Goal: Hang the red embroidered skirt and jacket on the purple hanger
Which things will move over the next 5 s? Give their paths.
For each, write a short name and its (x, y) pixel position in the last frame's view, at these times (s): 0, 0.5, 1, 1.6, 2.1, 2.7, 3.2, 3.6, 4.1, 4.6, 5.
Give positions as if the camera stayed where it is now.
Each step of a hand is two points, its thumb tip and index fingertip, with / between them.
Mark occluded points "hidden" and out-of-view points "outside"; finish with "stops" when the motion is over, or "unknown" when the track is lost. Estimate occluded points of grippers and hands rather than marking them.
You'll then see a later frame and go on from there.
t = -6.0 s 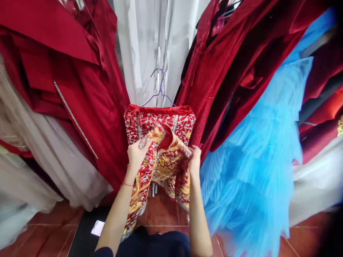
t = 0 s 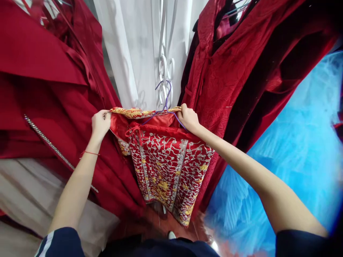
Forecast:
red and gold embroidered jacket: (137, 116) (134, 136) (140, 156) (131, 163) (132, 165) (134, 163) (139, 159) (140, 161) (139, 164) (143, 161) (145, 164)
left hand: (109, 113)/(110, 112) (121, 137)/(115, 137) (153, 135)/(142, 119) (144, 134)/(129, 132) (147, 136)/(133, 135) (144, 135)/(131, 135) (147, 135)/(135, 135) (149, 136)/(136, 135) (149, 136)/(137, 135) (151, 135)/(139, 136) (152, 138)/(138, 136)
right hand: (179, 110)/(180, 109) (188, 119)/(193, 114) (187, 128)/(189, 126) (181, 117)/(182, 114) (186, 110)/(185, 109) (198, 130)/(195, 131) (224, 115)/(221, 110) (222, 132)/(220, 129) (207, 154)/(210, 156) (210, 153)/(205, 152) (226, 158)/(230, 160)

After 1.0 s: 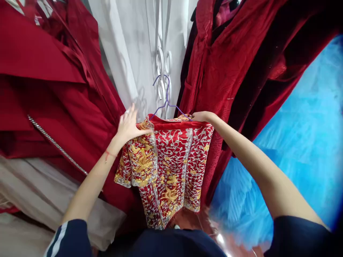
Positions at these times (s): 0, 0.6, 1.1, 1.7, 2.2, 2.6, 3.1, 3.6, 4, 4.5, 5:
red and gold embroidered jacket: (140, 153) (132, 161) (133, 162) (135, 160) (139, 156) (140, 158) (140, 161) (144, 158) (146, 161) (148, 168) (153, 168)
left hand: (152, 132)/(141, 116) (143, 131)/(128, 130) (147, 133)/(132, 133) (144, 132)/(131, 132) (146, 132)/(135, 133) (148, 133)/(136, 133) (149, 133)/(137, 133) (151, 132)/(139, 133) (152, 134)/(138, 133) (154, 136)/(140, 134) (156, 137)/(141, 136)
right hand: (187, 124)/(189, 122) (181, 113)/(182, 110) (186, 106)/(185, 105) (198, 126)/(195, 127) (224, 109)/(220, 105) (222, 127)/(220, 124) (208, 149)/(211, 152) (211, 149)/(206, 148) (227, 153)/(231, 155) (224, 162)/(222, 164) unknown

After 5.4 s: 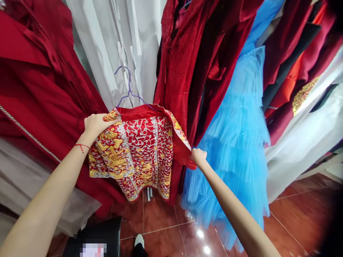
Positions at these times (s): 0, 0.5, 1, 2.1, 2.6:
red and gold embroidered jacket: (118, 148) (114, 146) (132, 135) (128, 142) (132, 133)
left hand: (121, 120)/(110, 120) (117, 117)/(108, 120) (117, 115)/(105, 121) (113, 106)/(109, 112) (109, 117)/(110, 114)
right hand: (192, 155)/(191, 154) (178, 116)/(178, 117) (149, 137)/(149, 140) (128, 142)/(130, 145) (157, 116)/(165, 109)

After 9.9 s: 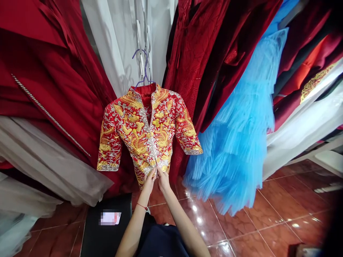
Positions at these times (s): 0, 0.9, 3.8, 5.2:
red and gold embroidered jacket: (149, 131) (148, 133) (147, 118) (150, 117)
right hand: (157, 167)/(157, 170) (154, 170)/(153, 170) (171, 96)/(172, 95) (166, 88)/(168, 94)

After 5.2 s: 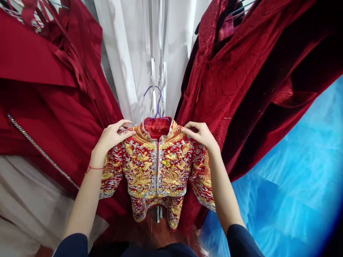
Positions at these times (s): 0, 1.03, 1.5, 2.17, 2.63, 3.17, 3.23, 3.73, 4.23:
left hand: (134, 132)/(131, 125) (112, 142)/(115, 140) (115, 153)/(114, 148) (118, 196)/(118, 197) (126, 203)/(127, 204) (138, 214)/(138, 214) (141, 215)/(141, 214) (146, 213)/(146, 213) (142, 201)/(146, 200)
right hand: (181, 128)/(183, 132) (194, 142)/(195, 141) (195, 152)/(198, 145) (193, 200)/(195, 208) (179, 208)/(179, 205) (160, 201)/(159, 203) (160, 197)/(159, 199) (155, 200)/(156, 204) (163, 211)/(164, 209)

